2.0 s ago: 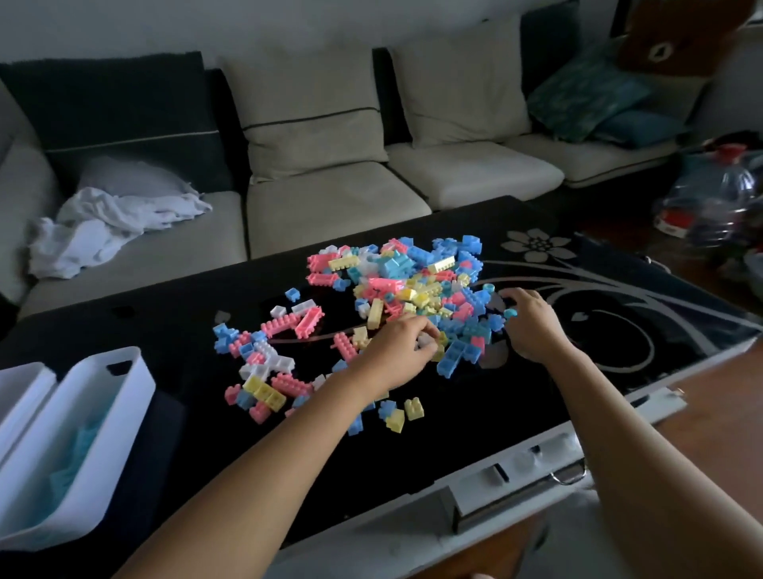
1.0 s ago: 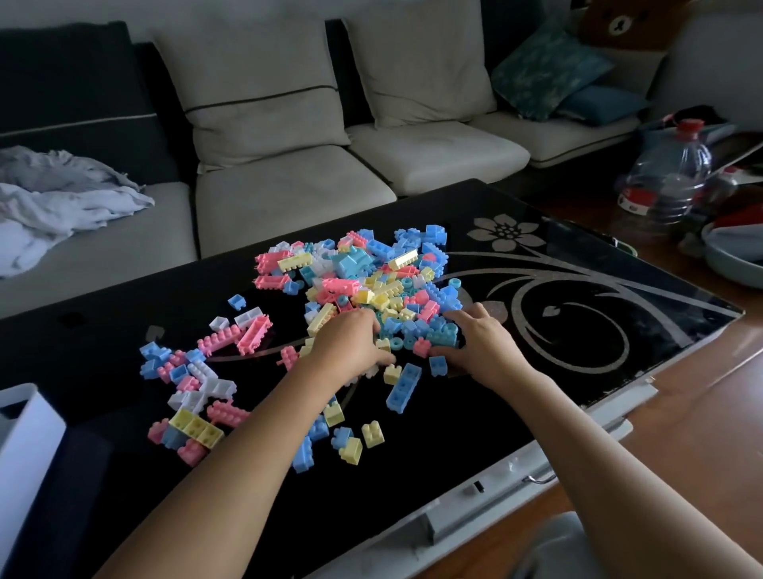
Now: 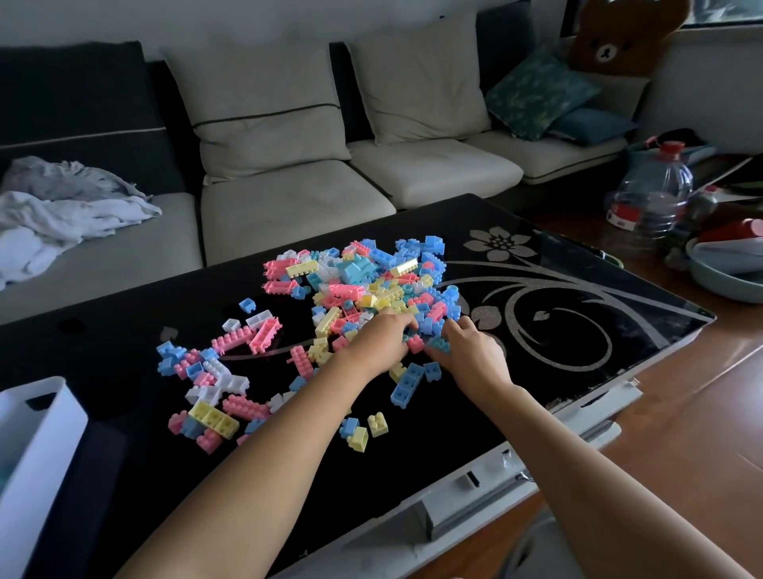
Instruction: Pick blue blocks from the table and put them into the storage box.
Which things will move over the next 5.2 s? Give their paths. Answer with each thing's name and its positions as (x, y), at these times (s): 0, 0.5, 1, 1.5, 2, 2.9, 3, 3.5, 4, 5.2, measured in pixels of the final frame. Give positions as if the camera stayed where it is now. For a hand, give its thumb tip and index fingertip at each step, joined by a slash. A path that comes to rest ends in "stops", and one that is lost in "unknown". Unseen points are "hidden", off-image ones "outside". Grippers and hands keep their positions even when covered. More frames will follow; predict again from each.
bunch of teal blocks: (439, 345) (449, 341) (452, 324) (460, 307) (444, 307) (222, 347) (211, 358) outside outside hidden
bunch of small teal blocks: hidden (409, 342) (406, 344) (400, 342) (326, 349) (133, 366) (114, 375) hidden hidden hidden
small round teal block: hidden hidden hidden hidden hidden (173, 443) (140, 545) (140, 545) (140, 545) hidden
left hand: (402, 341)/(417, 326) (416, 345)/(412, 338) (411, 351)/(411, 341) (405, 348)/(406, 340) (394, 319)/(392, 316) (141, 352)/(155, 357) (118, 361)/(135, 365) outside outside (25, 401)/(27, 408)
right hand: (424, 344)/(447, 335) (428, 339)/(451, 337) (434, 320)/(451, 328) (458, 283)/(448, 299) (441, 284)/(427, 302) (230, 318)/(215, 344) (219, 329)/(204, 356) outside outside (180, 460)/(185, 460)

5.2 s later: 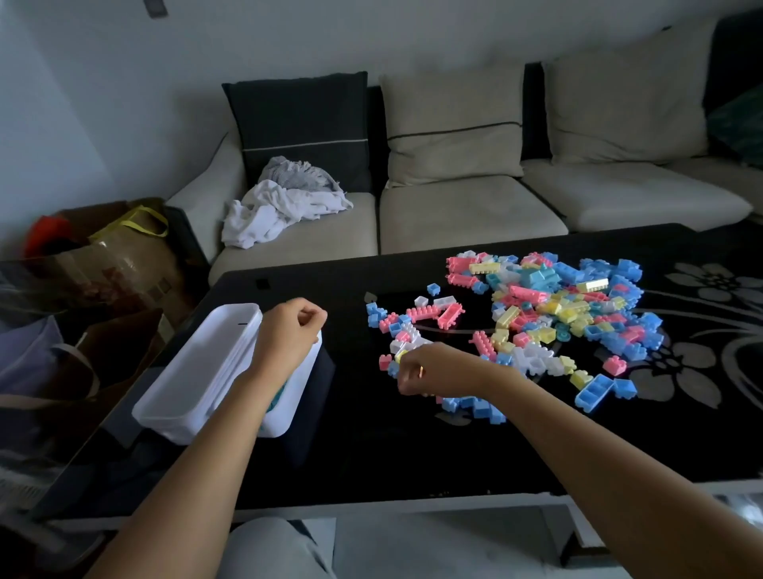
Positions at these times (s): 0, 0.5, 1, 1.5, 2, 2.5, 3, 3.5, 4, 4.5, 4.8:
small round teal block: hidden (563, 334) (563, 334) (564, 338) (589, 349) (662, 294) (659, 321) (642, 320) (624, 319) (604, 317) (494, 330)
bunch of small teal blocks: hidden hidden hidden hidden hidden hidden (582, 285) (564, 287) (545, 289) (523, 291) (405, 316)
left hand: (321, 312)/(322, 317) (524, 321)/(528, 313) (545, 322)/(538, 329) (548, 310)/(553, 308) (568, 320)/(565, 310) (578, 315)/(576, 309) (590, 283)/(608, 274) (603, 318)/(612, 313) (602, 319)/(591, 300) (522, 273)/(538, 287) (407, 302)/(416, 296)
right hand: (402, 385)/(401, 387) (601, 325)/(578, 310) (590, 322)/(600, 324) (568, 333)/(554, 322) (584, 352)/(573, 346) (674, 285)/(652, 278) (652, 306)/(639, 293) (609, 320)/(601, 313) (627, 324)/(625, 335) (599, 290)/(589, 285) (485, 307)/(476, 304)

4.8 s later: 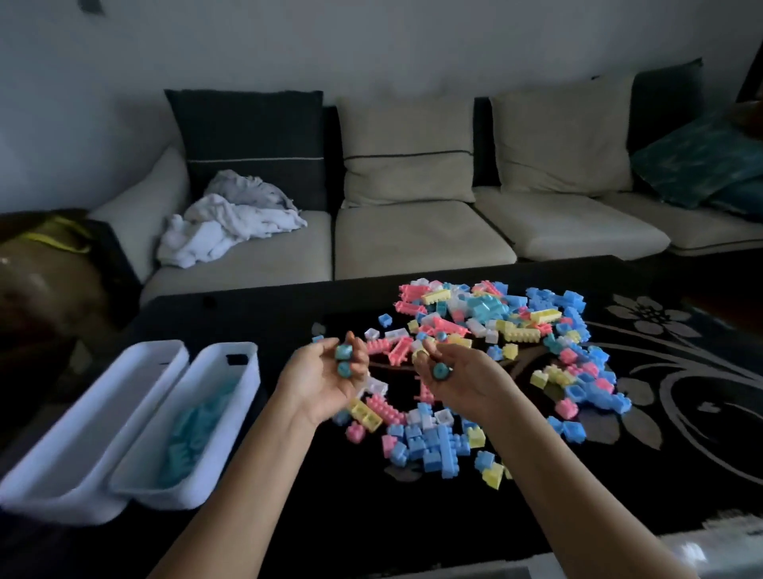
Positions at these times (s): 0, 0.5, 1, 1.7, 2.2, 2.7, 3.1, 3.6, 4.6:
small round teal block: (440, 371) (225, 372) hidden hidden hidden hidden hidden hidden hidden
bunch of small teal blocks: hidden hidden hidden (546, 342) (546, 342) (544, 347) (543, 352) (526, 346) (490, 335)
left hand: (346, 342)/(355, 337) (150, 380)/(164, 387) (178, 355)/(200, 362) (452, 356)/(451, 341) (536, 340)/(546, 322) (552, 347)/(556, 335) (544, 352)/(542, 343) (535, 336)/(533, 335) (507, 326)/(507, 326)
right hand: (430, 347)/(421, 344) (219, 359)/(215, 349) (215, 349)/(210, 354) (561, 339)/(544, 325) (611, 354)/(592, 355) (600, 355)/(576, 340) (601, 363)/(593, 357) (604, 363)/(607, 359) (549, 387)/(540, 368)

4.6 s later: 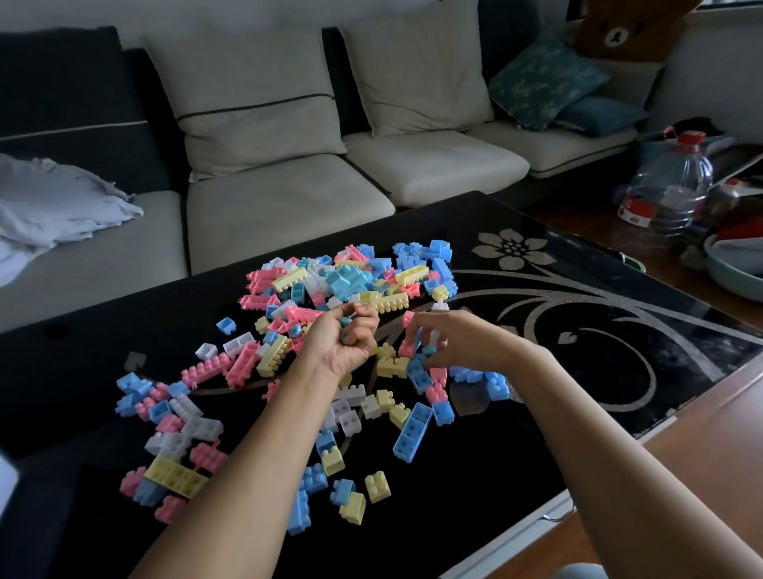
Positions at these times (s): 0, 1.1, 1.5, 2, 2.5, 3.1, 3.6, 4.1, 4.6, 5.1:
bunch of small teal blocks: (346, 321) (66, 452) outside hidden hidden hidden hidden hidden hidden hidden
small teal block: (428, 350) (256, 367) hidden hidden hidden hidden hidden hidden hidden hidden
large teal block: (348, 281) (348, 281) (348, 281) (348, 281) (348, 281) (348, 279) (348, 290) (296, 301) (277, 294) (217, 320)
left hand: (365, 305)/(362, 306) (77, 430)/(79, 412) outside outside (245, 362)/(250, 353) (332, 274)/(333, 254) (353, 296)/(341, 279) (300, 279)/(301, 282) (276, 267)/(287, 281) (223, 297)/(226, 304)
right hand: (421, 364)/(409, 343) (244, 363)/(256, 361) outside outside (286, 310)/(310, 330) (382, 290)/(364, 281) (386, 282)/(383, 292) (392, 291)/(385, 290) (393, 297)/(382, 288) (322, 291)/(328, 283)

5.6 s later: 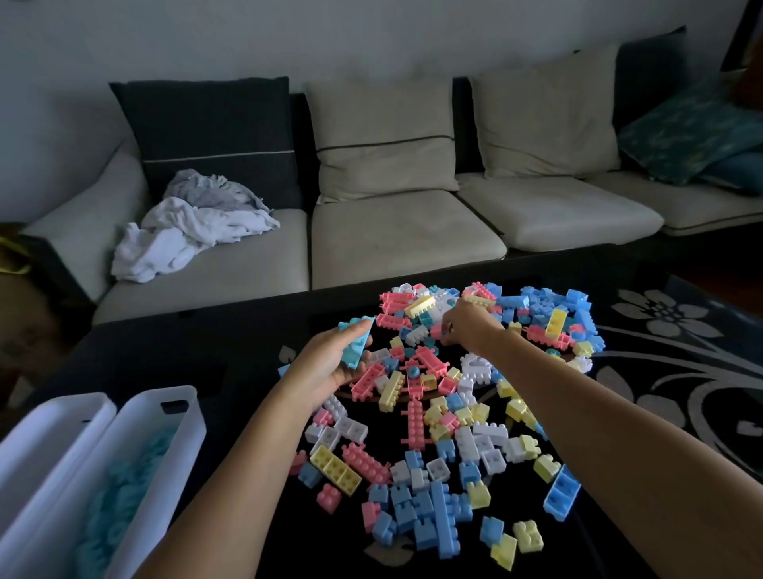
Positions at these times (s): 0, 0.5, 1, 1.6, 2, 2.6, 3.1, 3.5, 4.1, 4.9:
large teal block: (355, 341) (269, 367) (54, 496) hidden hidden hidden hidden hidden hidden hidden
small teal block: hidden (418, 322) (137, 438) hidden hidden hidden hidden hidden hidden hidden
small round teal block: (414, 371) (414, 371) (414, 371) (414, 371) (414, 371) (397, 366) (382, 361) (369, 357) hidden hidden
left hand: (371, 324)/(372, 330) (286, 343)/(292, 346) (87, 485)/(72, 490) (185, 406)/(188, 403) (386, 361)/(390, 352) (406, 371)/(411, 360) (391, 389)/(398, 368) (368, 357)/(377, 345) (410, 350)/(406, 345) (278, 374)/(272, 414)
right hand: (443, 335)/(447, 324) (414, 309)/(417, 322) (117, 433)/(115, 446) (279, 347)/(286, 354) (454, 327)/(445, 331) (424, 349)/(422, 345) (434, 358)/(421, 352) (431, 355)/(431, 353) (457, 318)/(445, 318) (329, 328)/(334, 351)

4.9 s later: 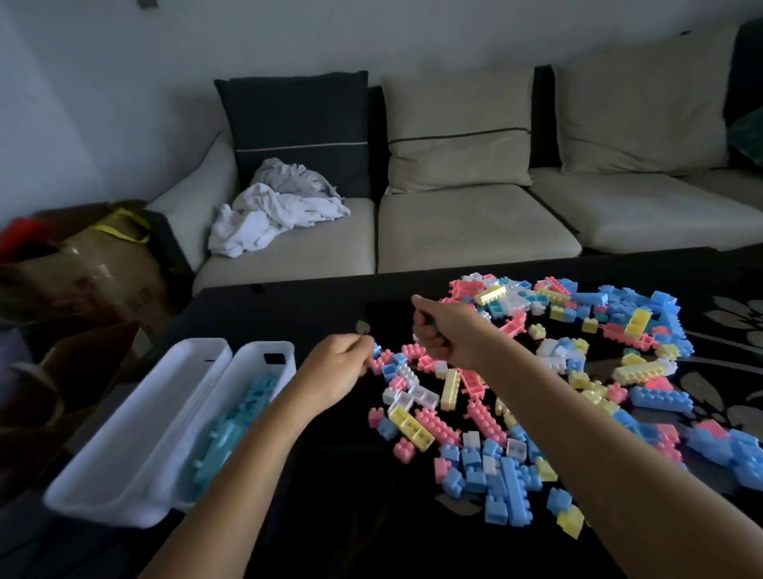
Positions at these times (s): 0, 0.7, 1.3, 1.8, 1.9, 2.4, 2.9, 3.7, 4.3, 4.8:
small teal block: hidden hidden hidden hidden hidden hidden hidden (627, 345) (637, 359) (615, 299)
left hand: (370, 336)/(365, 368) (220, 428)/(216, 429) (224, 439)/(224, 426) (304, 421)/(308, 410) (354, 432)/(360, 415) (459, 398)/(461, 378) (588, 353)/(571, 310) (559, 316)/(558, 313) (508, 331)/(501, 334) (480, 283)/(493, 293)
right hand: (413, 302)/(419, 322) (254, 358)/(254, 364) (238, 366)/(254, 360) (399, 372)/(392, 355) (435, 374)/(431, 363) (575, 337)/(570, 353) (689, 380)/(687, 380) (628, 347)/(616, 334) (642, 361)/(623, 353) (599, 289)/(588, 284)

